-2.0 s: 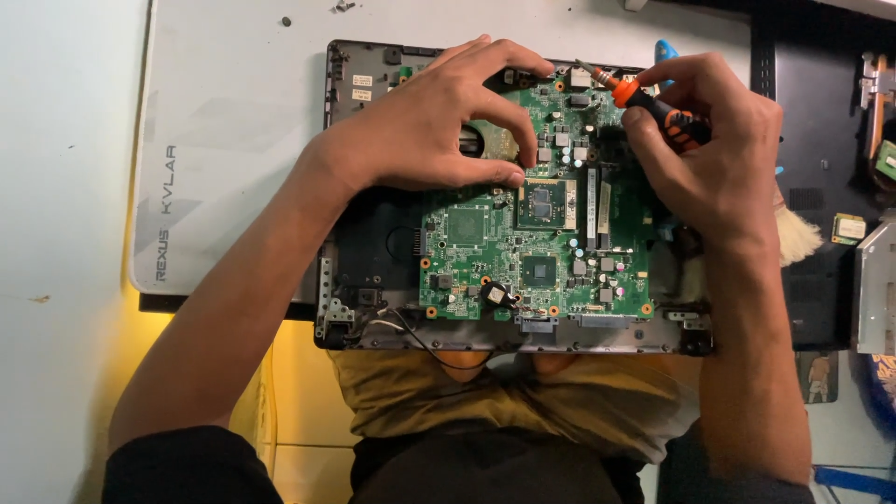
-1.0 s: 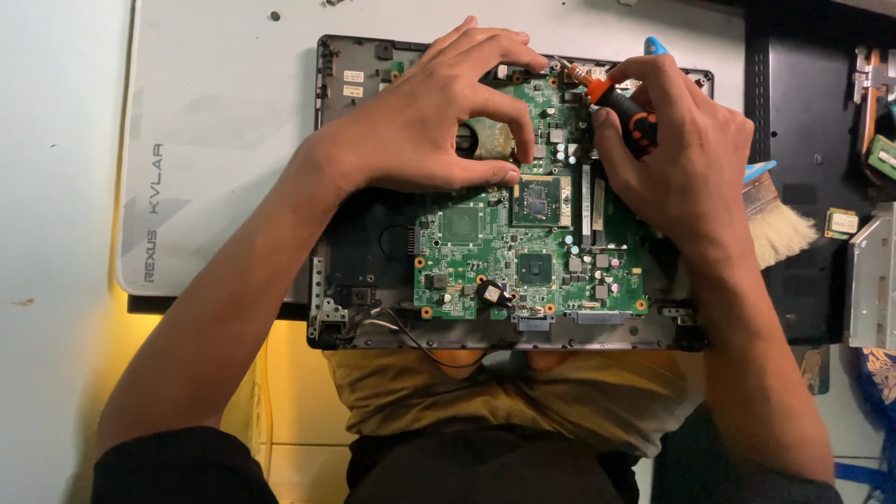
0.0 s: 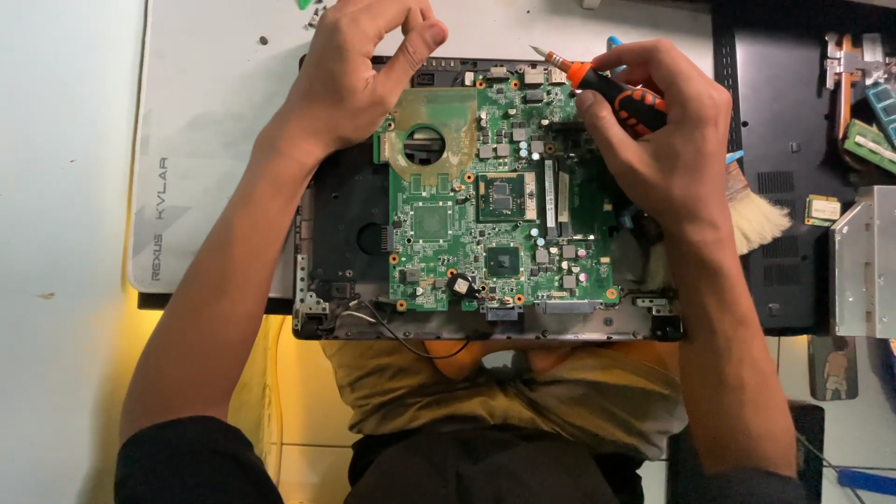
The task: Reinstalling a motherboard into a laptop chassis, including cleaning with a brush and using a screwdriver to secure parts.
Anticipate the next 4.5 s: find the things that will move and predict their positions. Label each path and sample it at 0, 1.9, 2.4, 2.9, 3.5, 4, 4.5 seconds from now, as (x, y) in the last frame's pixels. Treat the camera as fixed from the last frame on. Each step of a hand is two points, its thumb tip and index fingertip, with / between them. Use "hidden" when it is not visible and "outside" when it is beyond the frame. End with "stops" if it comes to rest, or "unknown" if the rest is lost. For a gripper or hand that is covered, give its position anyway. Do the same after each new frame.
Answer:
orange and black screwdriver: (605, 88) (653, 65) (684, 58) (644, 91) (644, 79) (643, 67) (638, 72)
metal screwdriver bit: (539, 52) outside outside (576, 54) (584, 40) (594, 23) (587, 32)
right hand: (588, 93)/(600, 70) (649, 72)/outside (661, 63)/(707, 41) (658, 61)/(668, 64) (652, 67)/(665, 57) (674, 56)/(656, 59) (657, 64)/(642, 67)

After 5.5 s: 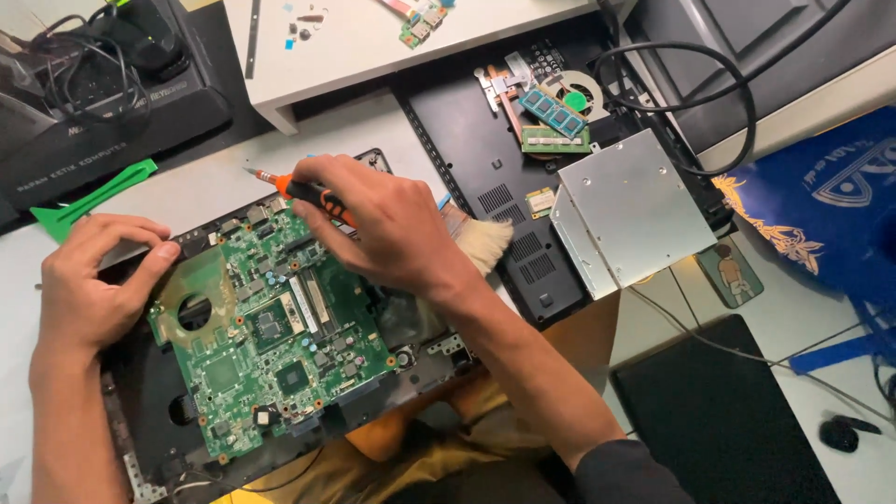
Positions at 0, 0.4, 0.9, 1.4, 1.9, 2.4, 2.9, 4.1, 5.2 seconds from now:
orange and black screwdriver: (305, 193) (279, 235) (146, 252) (125, 219) (127, 235) (136, 249) (178, 213) (250, 189) (321, 36)
metal screwdriver bit: (252, 171) (248, 218) (179, 210) (109, 202) (95, 229) (96, 248) hidden outside hidden
left hand: (173, 246)/(162, 254) (171, 249)/(151, 257) (52, 283)/(99, 270) outside (18, 276)/(67, 264) (63, 247)/(85, 269) outside (39, 314)/(39, 314) (51, 336)/(54, 335)
right hand: (298, 212)/(301, 185) (287, 255)/(274, 228) (159, 261)/(143, 243) (138, 233)/(118, 210) (139, 248)/(121, 223) (142, 259)/(151, 235) (180, 218)/(198, 218) (198, 201)/(271, 188) (257, 17)/(311, 77)

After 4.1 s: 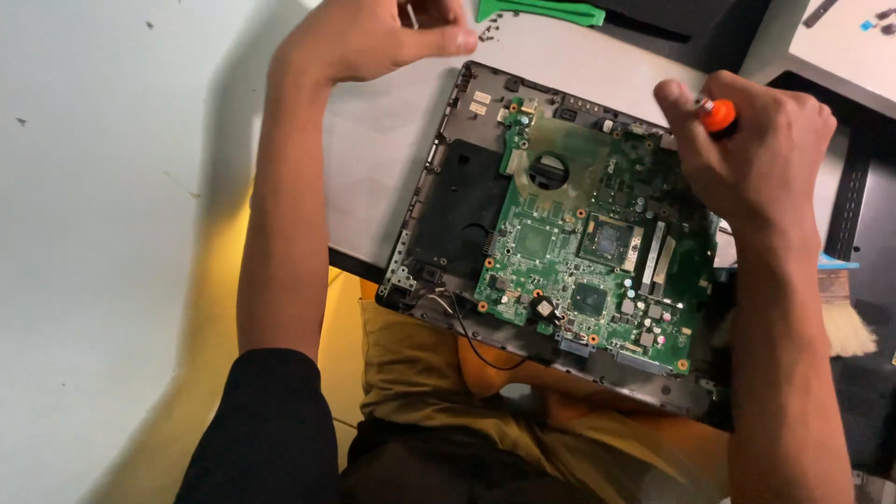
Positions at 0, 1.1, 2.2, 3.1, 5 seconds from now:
green laptop motherboard: (599, 238) (599, 238) (599, 238) (599, 238) (617, 223)
orange and black screwdriver: (720, 118) outside (795, 90) outside (792, 195)
metal screwdriver bit: (412, 17) hidden (673, 59) outside outside
left hand: (462, 65)/(455, 64) (417, 84)/(414, 85) (707, 56)/(713, 42) (642, 85)/(630, 82) (638, 113)/(629, 101)
right hand: (666, 88)/(727, 131) outside (734, 70)/(761, 62) outside (712, 189)/(771, 137)

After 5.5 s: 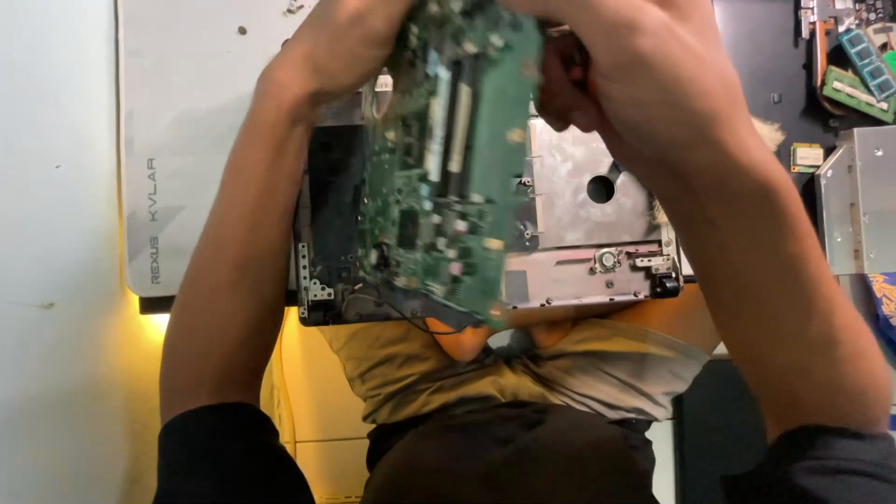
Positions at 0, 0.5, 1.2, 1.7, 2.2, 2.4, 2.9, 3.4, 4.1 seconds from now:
green laptop motherboard: (445, 161) (192, 92) (596, 46) (611, 64) (626, 82) (632, 89) (575, 142) (515, 143) (506, 137)
orange and black screwdriver: (630, 36) outside hidden hidden hidden hidden (690, 243) (676, 240) (531, 14)
black laptop chassis: (487, 189) (487, 189) (487, 189) (482, 171) (481, 161) (479, 184) stops
left hand: outside/(448, 7) (366, 2)/outside outside (433, 100)/(370, 36) (427, 91)/(368, 31) (377, 37)/(364, 23) (408, 40)/(406, 37) outside (463, 27)/(468, 18)
right hand: (545, 2)/(574, 38) (529, 3)/(519, 16) (726, 87)/(739, 61) unknown

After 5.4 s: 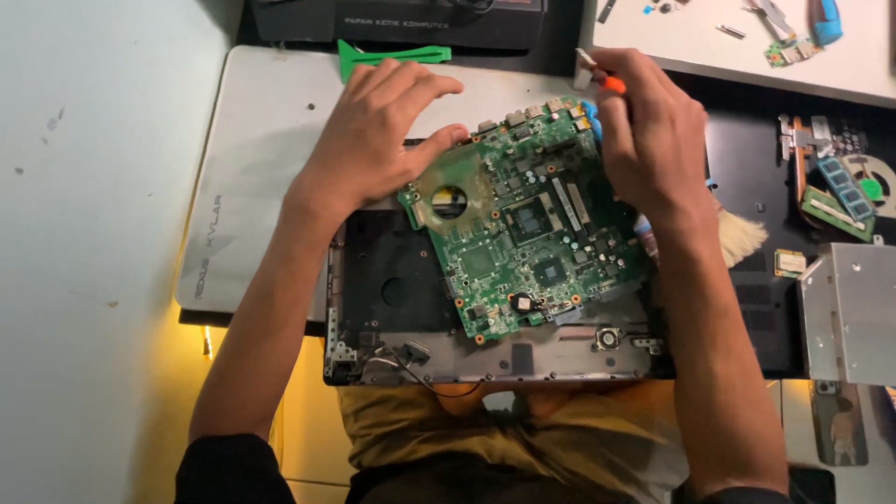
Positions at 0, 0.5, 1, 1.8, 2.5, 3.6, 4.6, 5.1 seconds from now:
green laptop motherboard: (525, 221) (528, 223) (517, 231) (502, 224) (499, 244) (562, 209) (564, 193) (616, 183)
orange and black screwdriver: (615, 87) (623, 142) (623, 109) (620, 78) (602, 124) (736, 99) (818, 171) (833, 169)
blue-handled paintbrush: (707, 210) (707, 210) (707, 210) (707, 210) (707, 210) (707, 210) (783, 183) (870, 148)
metal screwdriver bit: (582, 56) (583, 136) (581, 101) (561, 91) (572, 130) (834, 75) (825, 161) (848, 153)
left hand: (462, 133)/(456, 99) (518, 385)/(415, 281) (500, 344)/(430, 268) (485, 339)/(419, 277) (463, 369)/(411, 301) (433, 309)/(387, 210) (459, 156)/(490, 125) (538, 118)/(569, 104)
right hand: (604, 92)/(586, 72) (563, 143)/(611, 127) (567, 116)/(605, 115) (570, 88)/(597, 58) (552, 147)/(559, 118) (668, 100)/(702, 83) (762, 182)/(795, 175) (785, 144)/(776, 137)

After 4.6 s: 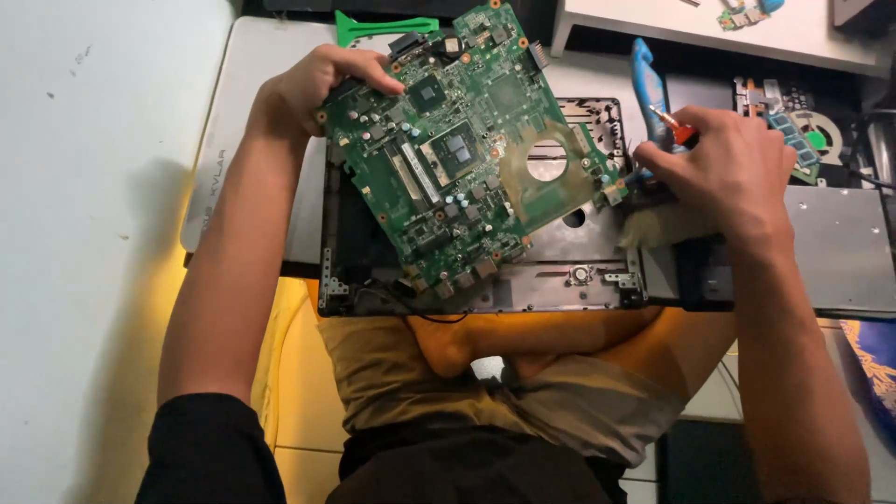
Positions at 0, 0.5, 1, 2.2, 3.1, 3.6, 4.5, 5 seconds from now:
green laptop motherboard: (462, 151) (510, 147) (577, 139) (563, 170) (572, 175) (577, 176) (569, 176) (538, 159)
orange and black screwdriver: (686, 136) (681, 127) (723, 142) (671, 152) (665, 162) (689, 164) (653, 168) (635, 154)
black laptop chassis: (479, 207) (479, 207) (479, 207) (479, 207) (479, 207) (479, 207) (480, 193) (458, 182)
blue-handled paintbrush: (658, 147) (707, 108) stops
metal screwdriver bit: (655, 112) (649, 100) (744, 92) (644, 126) (631, 138) (657, 139) (620, 149) (604, 133)
left hand: (379, 123)/(400, 93) (452, 93)/(476, 80) (487, 78)/(514, 54) (498, 99)/(506, 87) (498, 56)/(493, 68) (483, 96)/(488, 94) (396, 161)/(402, 110) (382, 159)/(383, 110)
right hand: (641, 147)/(673, 143) (639, 105)/(642, 104) (668, 131)/(671, 132) (632, 148)/(654, 144) (619, 155)/(652, 154) (642, 156)/(679, 171) (606, 160)/(655, 177) (596, 150)/(625, 159)

